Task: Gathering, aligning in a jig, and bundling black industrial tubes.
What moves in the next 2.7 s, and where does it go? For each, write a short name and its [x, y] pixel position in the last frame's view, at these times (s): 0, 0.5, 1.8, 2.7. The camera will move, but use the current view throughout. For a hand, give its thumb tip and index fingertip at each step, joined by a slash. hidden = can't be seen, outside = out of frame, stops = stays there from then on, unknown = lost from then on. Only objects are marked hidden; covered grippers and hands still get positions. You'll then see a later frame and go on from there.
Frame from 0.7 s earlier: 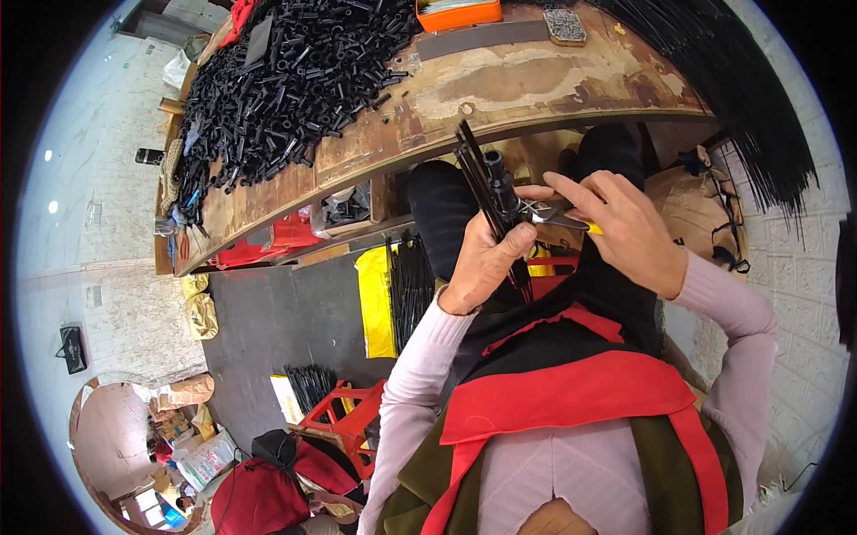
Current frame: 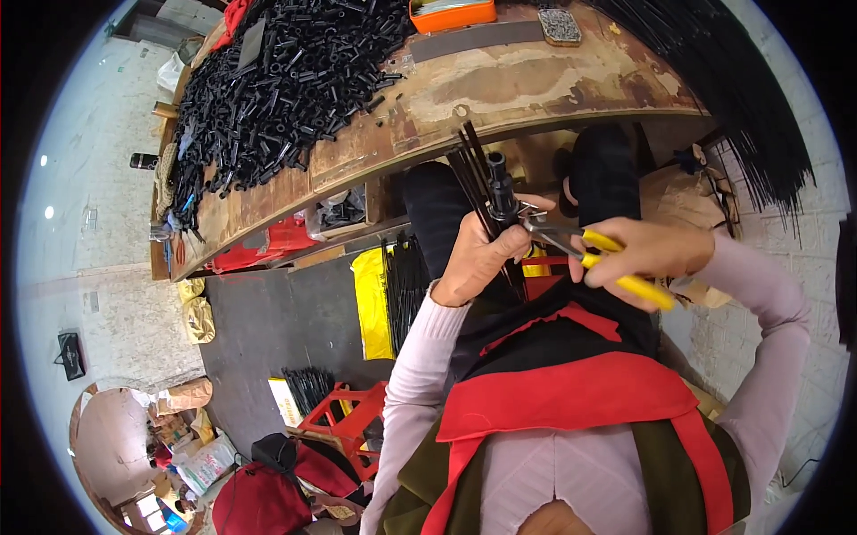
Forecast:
yellow-handled pliers: [589, 254] [583, 224] [586, 227] [570, 215]
left hand: [526, 228]/[539, 199] [527, 217]/[541, 190] [524, 223]/[531, 231] [509, 213]/[507, 208]
right hand: [595, 286]/[595, 269] [597, 259]/[583, 228] [577, 250]/[597, 273] [583, 225]/[543, 187]

